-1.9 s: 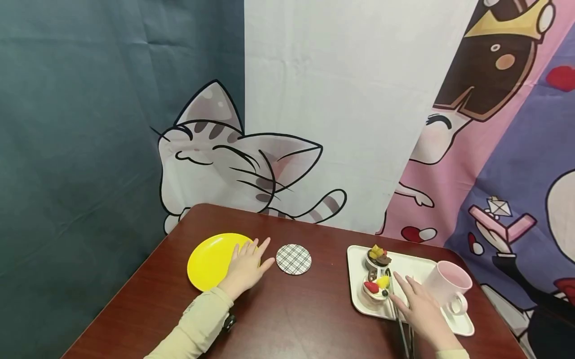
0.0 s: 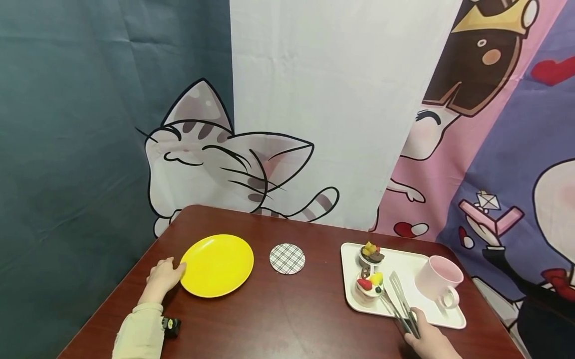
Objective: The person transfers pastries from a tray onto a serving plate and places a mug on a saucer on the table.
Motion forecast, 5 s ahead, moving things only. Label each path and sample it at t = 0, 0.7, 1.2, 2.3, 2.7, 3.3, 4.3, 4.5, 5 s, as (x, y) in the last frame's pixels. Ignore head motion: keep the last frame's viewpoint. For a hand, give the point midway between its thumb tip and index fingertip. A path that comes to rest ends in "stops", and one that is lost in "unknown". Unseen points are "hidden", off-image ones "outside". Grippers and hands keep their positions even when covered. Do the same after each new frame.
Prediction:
metal tongs: (401, 306) (406, 312) (414, 317) (389, 310) (386, 307) (382, 299) (374, 284) (373, 281) (368, 275)
white cream cake with strawberry: (369, 285) (369, 285) (369, 285) (366, 281) (364, 277) (363, 272) (362, 264) (362, 261) (359, 256)
right hand: (410, 325) (417, 333) (426, 344) (403, 337) (398, 332) (394, 319) (388, 313) (384, 308) (377, 301)

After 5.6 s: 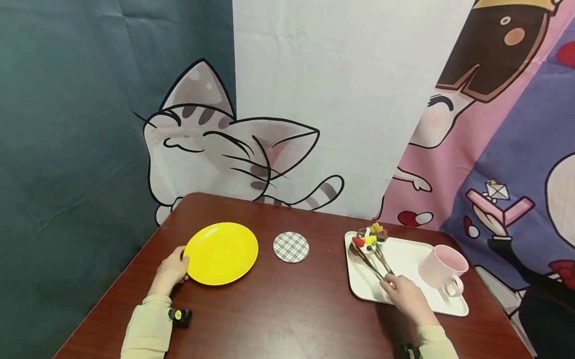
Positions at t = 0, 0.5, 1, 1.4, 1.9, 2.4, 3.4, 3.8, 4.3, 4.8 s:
metal tongs: (376, 265) (375, 266) (378, 269) (374, 268) (353, 262) (323, 255) (258, 254) (246, 252) (237, 252) (233, 259)
white cream cake with strawberry: (365, 244) (365, 245) (366, 247) (362, 244) (338, 241) (307, 235) (239, 240) (227, 239) (218, 240) (213, 247)
right hand: (384, 289) (385, 290) (387, 294) (385, 292) (365, 289) (334, 280) (269, 275) (257, 271) (248, 272) (244, 278)

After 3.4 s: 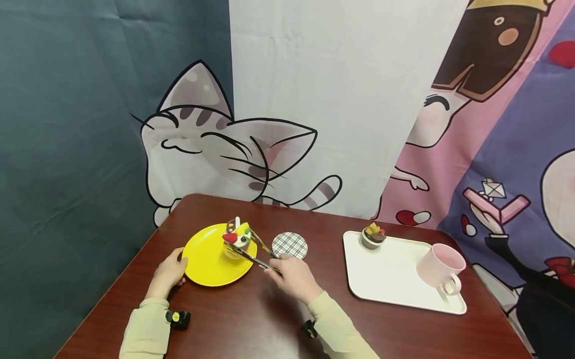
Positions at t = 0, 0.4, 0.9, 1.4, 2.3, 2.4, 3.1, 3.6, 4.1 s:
metal tongs: (257, 254) (245, 253) (236, 253) (231, 260) (232, 261) (234, 262) (259, 270) (294, 261) (330, 254)
white cream cake with strawberry: (237, 240) (226, 240) (216, 241) (212, 248) stops
right hand: (268, 275) (256, 271) (247, 272) (242, 279) (246, 285) (248, 286) (272, 293) (305, 286) (338, 277)

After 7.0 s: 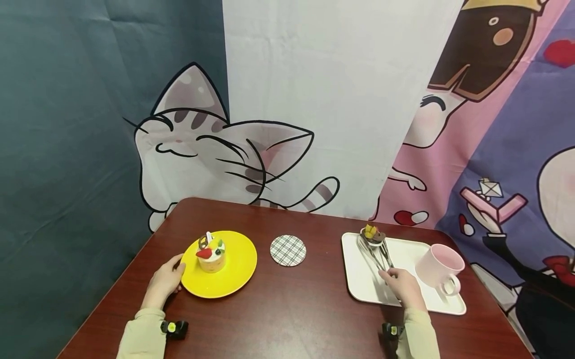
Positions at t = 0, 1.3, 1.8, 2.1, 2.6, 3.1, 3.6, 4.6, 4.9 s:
metal tongs: (380, 258) (378, 257) (379, 258) (384, 258) (378, 258) (363, 257) (344, 257) (316, 263) (307, 266)
chocolate fruit cupcake: (372, 237) (372, 237) (374, 238) (378, 239) (371, 237) (355, 236) (333, 236) (303, 241) (293, 243)
right hand: (384, 279) (380, 273) (382, 275) (386, 276) (382, 278) (369, 278) (351, 279) (323, 272) (315, 268)

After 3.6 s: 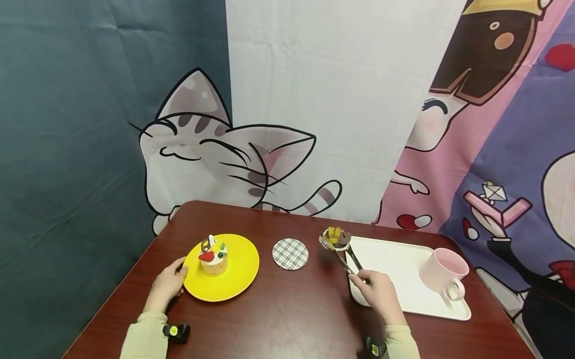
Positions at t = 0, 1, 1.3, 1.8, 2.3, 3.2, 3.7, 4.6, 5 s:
metal tongs: (347, 260) (318, 266) (309, 269) (290, 277) (274, 276) (257, 285) (250, 286) stops
chocolate fruit cupcake: (335, 239) (305, 244) (296, 247) (273, 255) (259, 254) (242, 267) (236, 269) stops
right hand: (353, 282) (325, 275) (318, 271) (296, 281) (281, 281) (265, 293) (258, 294) stops

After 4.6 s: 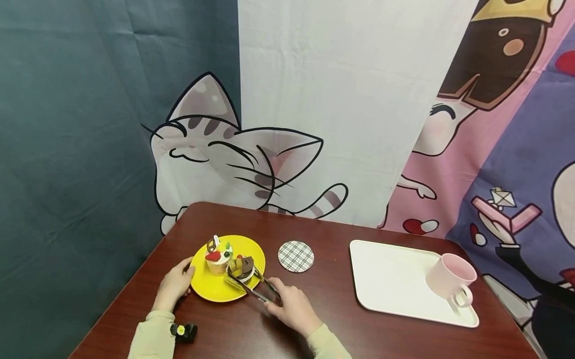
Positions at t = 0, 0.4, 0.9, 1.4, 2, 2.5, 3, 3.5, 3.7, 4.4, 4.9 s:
metal tongs: (256, 287) (259, 288) (261, 289) (272, 293) (302, 284) (334, 281) (381, 282) (410, 295) stops
right hand: (264, 295) (267, 298) (272, 301) (283, 306) (314, 298) (345, 297) (389, 297) (420, 313) (423, 315) (422, 319) (423, 320)

